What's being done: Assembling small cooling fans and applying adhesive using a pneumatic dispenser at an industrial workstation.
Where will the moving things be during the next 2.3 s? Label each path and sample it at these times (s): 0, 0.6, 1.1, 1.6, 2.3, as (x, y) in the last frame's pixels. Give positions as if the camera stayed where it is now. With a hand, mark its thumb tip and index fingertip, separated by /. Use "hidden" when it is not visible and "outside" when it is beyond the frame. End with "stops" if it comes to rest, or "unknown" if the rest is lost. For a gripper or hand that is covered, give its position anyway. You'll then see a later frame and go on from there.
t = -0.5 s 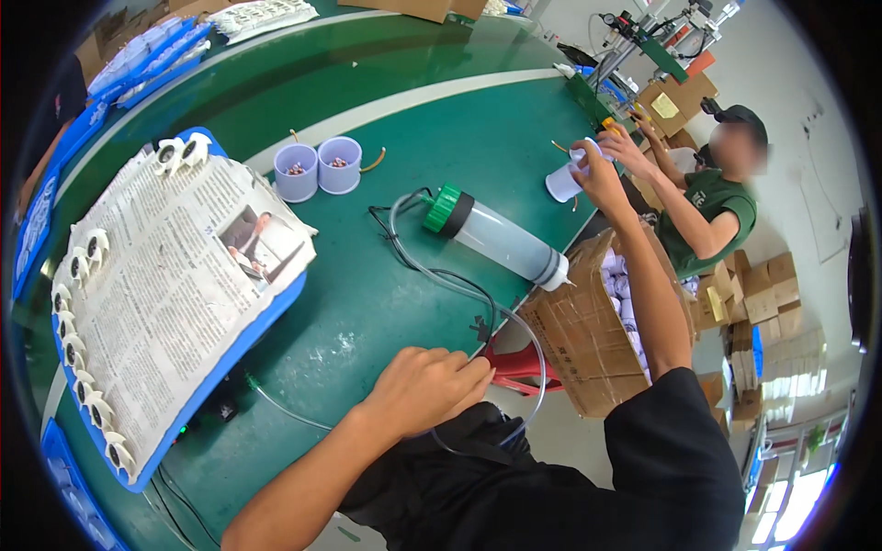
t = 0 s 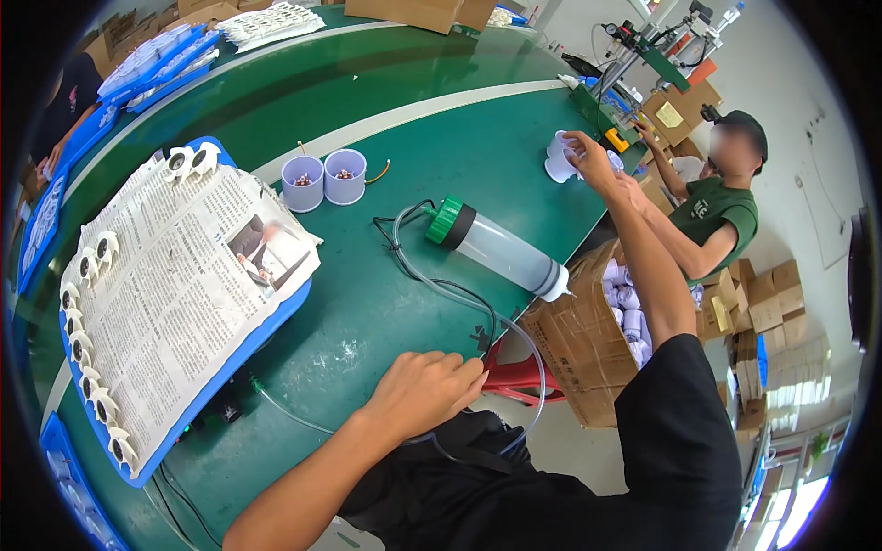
bunch of lavender cylindrical fan housings: (565, 157) (568, 154) (539, 151) (387, 346) (399, 342)
glue dispenser syringe with green cap: (499, 249) (499, 249) (499, 249) (499, 249) (562, 207)
left hand: (481, 378)/(459, 380) (478, 376)/(458, 379) (446, 371)/(422, 375) (419, 395)/(347, 288) (406, 401)/(388, 331)
right hand: (565, 158)/(564, 134) (579, 161)/(572, 143) (558, 151)/(547, 139) (404, 343)/(394, 323) (544, 212)/(561, 158)

